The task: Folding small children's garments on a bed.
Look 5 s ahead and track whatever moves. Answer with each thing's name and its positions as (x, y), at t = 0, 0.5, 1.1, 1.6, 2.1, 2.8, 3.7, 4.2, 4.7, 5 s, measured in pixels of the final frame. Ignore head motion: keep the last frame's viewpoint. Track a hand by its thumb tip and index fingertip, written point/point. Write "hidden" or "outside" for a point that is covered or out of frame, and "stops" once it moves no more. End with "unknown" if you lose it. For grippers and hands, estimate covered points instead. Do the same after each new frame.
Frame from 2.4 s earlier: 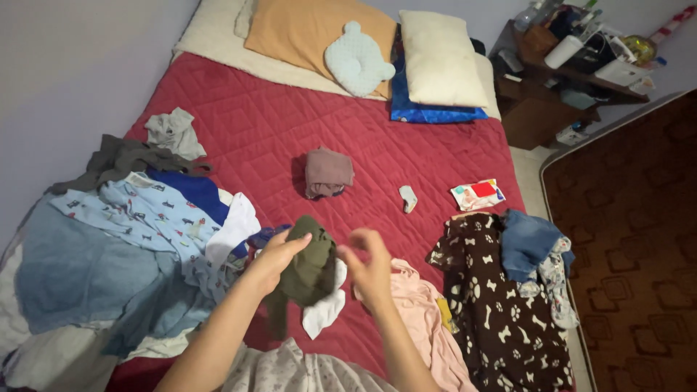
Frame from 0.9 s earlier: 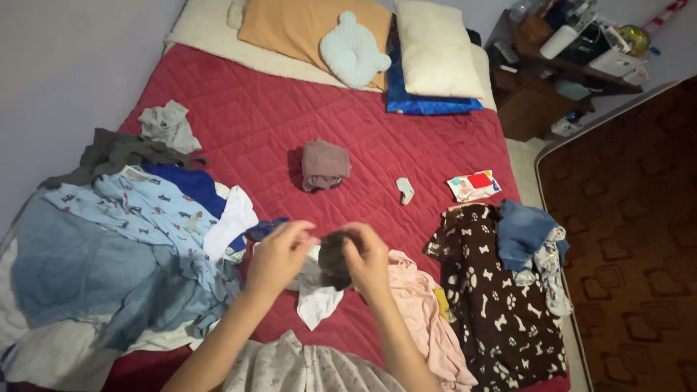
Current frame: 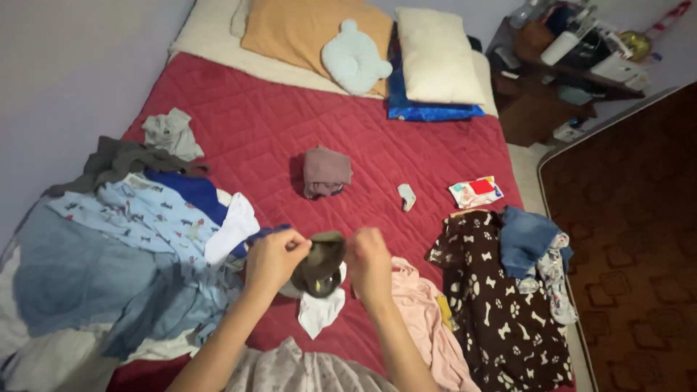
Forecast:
olive green long-sleeve baby shirt: (320, 261) (309, 258) (310, 272) (305, 288) (317, 276) (312, 275) (309, 273) (324, 270) (312, 276) (313, 267)
left hand: (308, 241)/(300, 242) (290, 236)/(283, 238) (317, 240)/(315, 235) (329, 238)/(320, 243) (324, 240)/(319, 235) (319, 240)/(318, 234) (324, 250)/(329, 242) (324, 241)/(319, 224) (323, 230)/(319, 233) (324, 230)/(333, 239)
right hand: (349, 252)/(350, 241) (334, 270)/(335, 262) (353, 274)/(341, 267) (326, 261)/(332, 246) (348, 253)/(349, 251) (337, 259)/(339, 250) (337, 255)/(339, 246) (348, 248)/(352, 244) (331, 248)/(339, 248) (331, 256)/(331, 253)

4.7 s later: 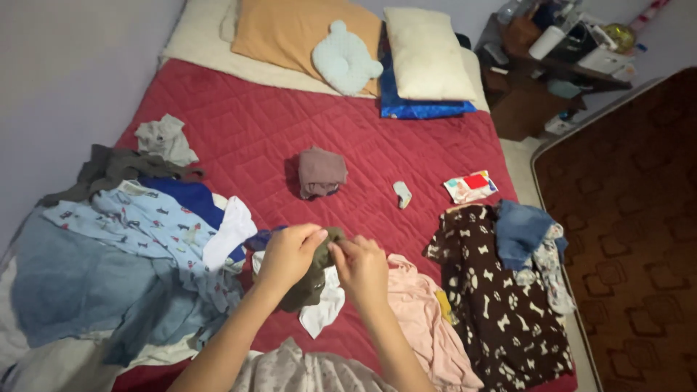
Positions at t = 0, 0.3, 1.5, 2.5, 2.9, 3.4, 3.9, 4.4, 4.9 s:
olive green long-sleeve baby shirt: (313, 274) (314, 265) (321, 262) (324, 266) (341, 258) (316, 274) (313, 254) (262, 202) (277, 212)
left hand: (323, 228)/(318, 231) (324, 229)/(333, 237) (315, 240)/(328, 225) (327, 244)/(336, 227) (332, 264)/(333, 252) (325, 231)/(314, 206) (326, 212)/(332, 209) (172, 135)/(179, 127) (159, 139)/(163, 136)
right hand: (332, 247)/(339, 246) (332, 254)/(331, 251) (344, 261)/(346, 251) (352, 248)/(356, 244) (368, 235)/(370, 238) (351, 237)/(352, 240) (323, 249)/(335, 217) (337, 256)/(341, 239) (366, 239)/(383, 238)

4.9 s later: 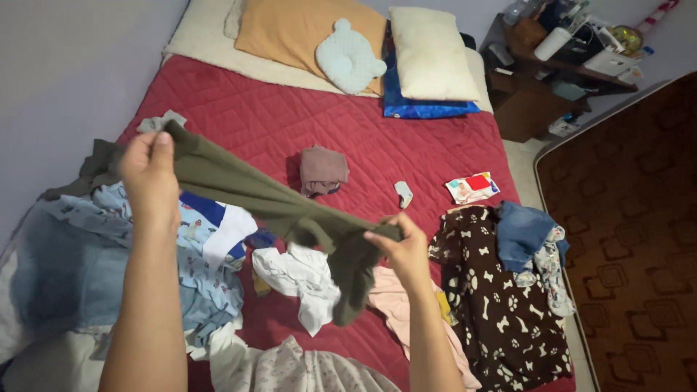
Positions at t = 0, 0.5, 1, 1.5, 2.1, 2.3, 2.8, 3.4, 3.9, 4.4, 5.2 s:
olive green long-sleeve baby shirt: (278, 207) (351, 220) (321, 239) (327, 225) (328, 224) (330, 228) (296, 264) (292, 234) (319, 271) (311, 247) (319, 234)
left hand: (159, 134)/(163, 131) (301, 224)/(259, 187) (321, 212)/(330, 214) (331, 222)/(341, 218) (331, 246)/(308, 215) (312, 227)/(307, 209) (310, 213)/(323, 219) (238, 225)/(200, 212) (326, 229)/(323, 226) (301, 211)/(296, 213) (326, 200)/(321, 190)
right hand: (366, 234)/(383, 233) (354, 187)/(374, 190) (340, 217)/(359, 184) (325, 238)/(326, 225) (352, 211)/(348, 222) (372, 209)/(366, 221) (302, 276)/(307, 247) (351, 224)/(348, 225) (372, 204)/(370, 202) (362, 219)/(363, 214) (338, 222)/(336, 211)

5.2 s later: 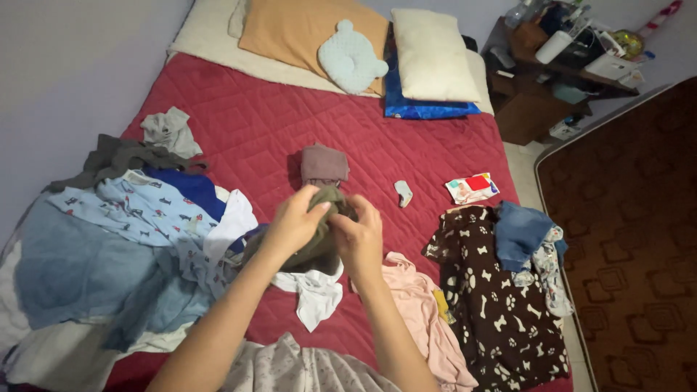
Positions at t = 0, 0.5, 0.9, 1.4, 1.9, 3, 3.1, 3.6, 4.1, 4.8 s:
olive green long-sleeve baby shirt: (319, 236) (311, 241) (319, 263) (315, 276) (306, 256) (312, 254) (309, 255) (297, 253) (318, 262) (294, 278)
left hand: (327, 203)/(322, 192) (312, 201)/(303, 196) (319, 242)/(305, 217) (305, 242)/(307, 233) (308, 215)/(315, 221) (315, 221)/(315, 215) (308, 214)/(309, 211) (292, 208)/(291, 208) (322, 231)/(309, 217) (326, 227)/(327, 224)
right hand: (338, 224)/(336, 214) (333, 226)/(343, 224) (336, 232)/(343, 239) (332, 231)/(340, 233) (333, 223)/(338, 217) (330, 217)/(329, 219) (321, 217)/(326, 213) (332, 228)/(332, 215) (330, 216)/(330, 214) (315, 247)/(315, 239)

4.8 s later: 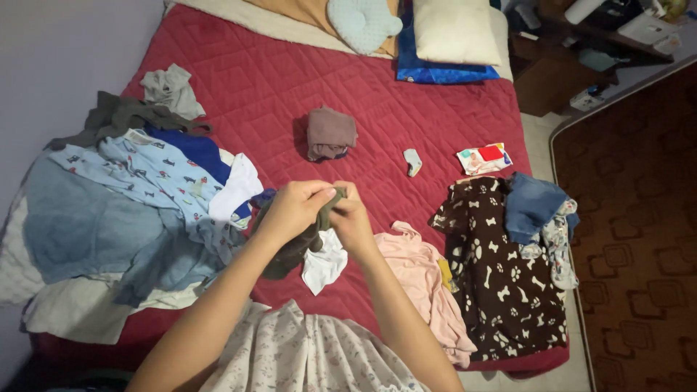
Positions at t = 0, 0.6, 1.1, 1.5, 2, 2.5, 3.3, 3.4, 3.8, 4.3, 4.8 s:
olive green long-sleeve baby shirt: (297, 242) (315, 211) (327, 219) (322, 224) (337, 214) (336, 219) (331, 214) (329, 213) (328, 218) (312, 226) (326, 217)
left hand: (331, 191)/(332, 188) (278, 193)/(284, 180) (332, 198)/(333, 187) (327, 196)/(334, 194) (331, 199)/(329, 188) (316, 191)/(314, 186) (333, 193)/(342, 183) (325, 191)/(336, 179) (331, 196)/(344, 184) (323, 194)/(337, 178) (322, 202)/(329, 198)
right hand: (319, 211)/(319, 204) (371, 197)/(374, 191) (347, 195)/(346, 196) (340, 209)/(340, 202) (360, 195)/(358, 194) (375, 187)/(391, 181) (357, 202)/(364, 190) (365, 197)/(365, 189) (354, 193)/(353, 196) (349, 200)/(354, 186) (363, 203)/(366, 197)

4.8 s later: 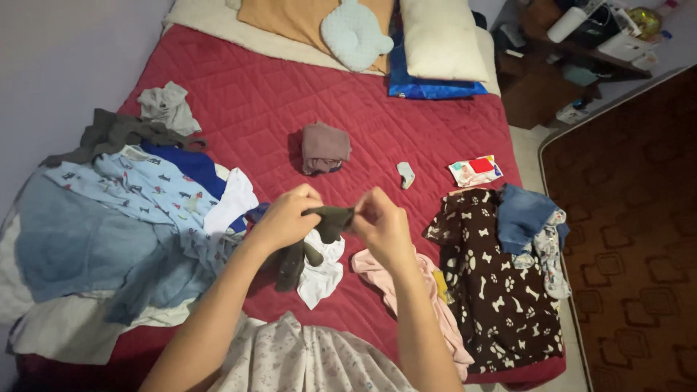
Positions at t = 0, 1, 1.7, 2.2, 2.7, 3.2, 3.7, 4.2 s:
olive green long-sleeve baby shirt: (321, 229) (319, 225) (295, 227) (282, 243) (291, 250) (314, 198) (350, 256) (308, 204)
left hand: (318, 214)/(325, 210) (331, 194)/(334, 195) (301, 152)/(302, 189) (288, 224)/(288, 188) (288, 199)/(303, 191) (256, 179)/(267, 179) (325, 243)/(339, 225) (285, 191)/(289, 178)
right hand: (357, 214)/(360, 208) (348, 205)/(349, 204) (302, 244)/(307, 203) (326, 222)/(316, 203) (323, 283)/(317, 258) (361, 228)/(372, 220) (364, 213)/(358, 184) (388, 214)/(386, 194)

